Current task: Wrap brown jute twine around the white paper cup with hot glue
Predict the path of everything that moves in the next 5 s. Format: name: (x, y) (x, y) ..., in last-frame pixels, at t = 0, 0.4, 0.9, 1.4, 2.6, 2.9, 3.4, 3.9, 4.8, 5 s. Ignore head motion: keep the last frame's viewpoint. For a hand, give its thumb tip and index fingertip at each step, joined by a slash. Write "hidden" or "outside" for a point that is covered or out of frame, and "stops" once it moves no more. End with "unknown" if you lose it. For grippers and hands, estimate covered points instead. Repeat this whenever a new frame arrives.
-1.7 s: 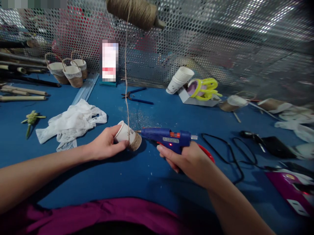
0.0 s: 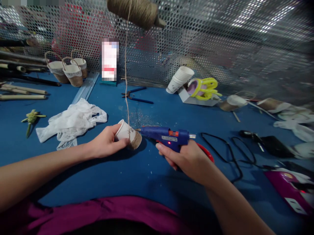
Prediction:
white paper cup partly wrapped in twine: (129, 135) (129, 135) (130, 137) (133, 143) (133, 144) (133, 145) (133, 145) (133, 145) (132, 143) (132, 142)
blue hot glue gun: (169, 138) (168, 128) (165, 112) (164, 115) stops
brown jute twine strand: (126, 85) (126, 85) (126, 85) (130, 83) (148, 86) (149, 87) (145, 86) (142, 86) stops
left hand: (129, 140)/(131, 137) (129, 139)/(131, 136) (130, 143)/(131, 140) (132, 149)/(133, 147) (133, 152)/(135, 144) (134, 151)/(135, 144) (132, 154)/(135, 146) (131, 155)/(134, 147) (133, 152)/(133, 141) (134, 151)/(133, 141)
right hand: (156, 145)/(169, 158) (158, 136)/(159, 141) (162, 113)/(165, 120) (133, 119)/(131, 123) (144, 123)/(149, 125) (145, 123)/(149, 126) (142, 124)/(145, 128) (139, 126)/(141, 130) (136, 125)/(140, 131) (135, 125)/(139, 131)

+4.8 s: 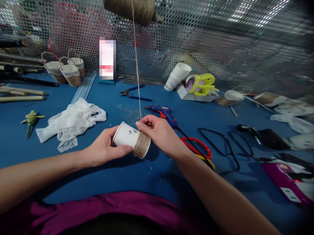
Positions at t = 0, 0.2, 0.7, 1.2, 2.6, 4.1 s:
white paper cup partly wrapped in twine: (132, 140) (132, 139) (129, 129) (129, 128) (131, 134) (133, 154)
brown jute twine strand: (138, 84) (138, 83) (126, 77) (126, 77) (133, 77) (131, 85)
left hand: (133, 148)/(133, 138) (134, 148)/(132, 138) (130, 136)/(131, 126) (129, 135)/(131, 125) (129, 139)/(131, 137) (139, 153)/(135, 157)
right hand: (135, 122)/(139, 128) (134, 123)/(138, 128) (138, 129)/(139, 119) (135, 133)/(138, 118) (131, 105)/(129, 105) (130, 95)/(130, 102)

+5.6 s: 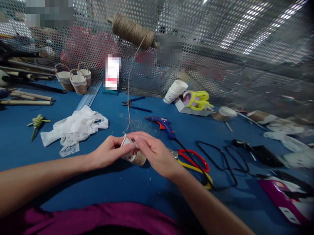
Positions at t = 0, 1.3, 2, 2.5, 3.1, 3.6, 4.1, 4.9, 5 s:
white paper cup partly wrapped in twine: (134, 152) (130, 144) (127, 140) stops
blue hot glue gun: (162, 123) (179, 129) (164, 150) (164, 153) (164, 151) (164, 146) (166, 148) (165, 154) (164, 154)
brown jute twine strand: (128, 98) (134, 92) stops
left hand: (134, 145)/(131, 157) (129, 138)/(128, 149) (128, 134)/(126, 144) (128, 135)/(128, 144) stops
right hand: (136, 137)/(126, 138) (167, 137)/(169, 142) (156, 159)/(171, 174) (156, 160)/(157, 159) (158, 157)/(156, 159) (171, 154)/(155, 154) (160, 156)/(172, 172) (159, 161)/(157, 160) (158, 161)/(157, 161)

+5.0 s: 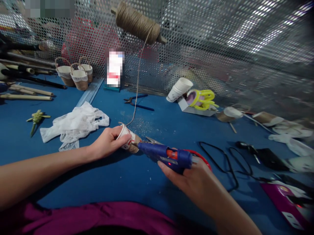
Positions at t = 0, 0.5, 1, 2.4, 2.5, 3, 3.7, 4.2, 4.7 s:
white paper cup partly wrapped in twine: (129, 140) (130, 140) (130, 140) (130, 140) (130, 140) (131, 141) (135, 154) (135, 149) (136, 150)
blue hot glue gun: (167, 155) (169, 148) (168, 145) (167, 144) (166, 144) (172, 121) (166, 124) stops
brown jute twine strand: (137, 88) (137, 88) (137, 88) (137, 88) (137, 88) (137, 88) (131, 90) (138, 94) (141, 95)
left hand: (130, 135)/(130, 144) (130, 137)/(128, 146) (130, 137)/(128, 146) (129, 137)/(127, 146) (130, 137)/(127, 146) (130, 138)/(128, 146) (137, 155)/(127, 164) (133, 141)/(131, 153) (136, 144)/(132, 156)
right hand: (161, 162)/(158, 162) (173, 158)/(156, 158) (172, 155)/(156, 155) (164, 152)/(163, 160) (158, 150)/(163, 161) (168, 123)/(172, 131) (131, 124)/(121, 143) (145, 130)/(146, 129) (148, 132)/(149, 132)

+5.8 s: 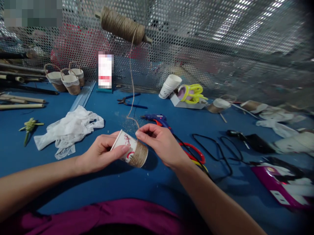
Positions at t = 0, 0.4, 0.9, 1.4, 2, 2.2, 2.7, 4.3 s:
white paper cup partly wrapped in twine: (131, 149) (131, 149) (127, 140) (127, 139) (129, 139) (128, 141) (125, 143) (125, 136)
blue hot glue gun: (158, 120) (158, 120) (158, 120) (158, 120) (158, 120) (158, 120) (158, 120) (162, 140)
brown jute twine strand: (133, 93) (133, 94) (127, 88) stops
left hand: (127, 148)/(125, 160) (127, 147)/(127, 158) (124, 134)/(127, 143) (125, 131)/(128, 139) (129, 142)/(131, 141) (129, 137)/(130, 140) (128, 136)/(127, 141) (126, 140)/(130, 137)
right hand: (135, 133)/(136, 135) (134, 134)/(135, 136) (143, 123)/(138, 127) (132, 149)/(135, 133) (134, 150)/(137, 133) (133, 152)/(136, 134) (130, 154)/(133, 137) (152, 147)/(167, 161)

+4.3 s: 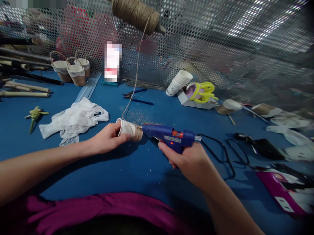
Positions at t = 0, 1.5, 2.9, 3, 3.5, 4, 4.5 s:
blue hot glue gun: (171, 137) (167, 141) (167, 144) (167, 144) (166, 145) (166, 147) (164, 150)
right hand: (158, 144)/(172, 159) (162, 149)/(161, 156) (164, 152)/(158, 157) (162, 151)/(162, 159) (160, 151)/(175, 167) (159, 154)/(163, 160) (158, 156)/(159, 157)

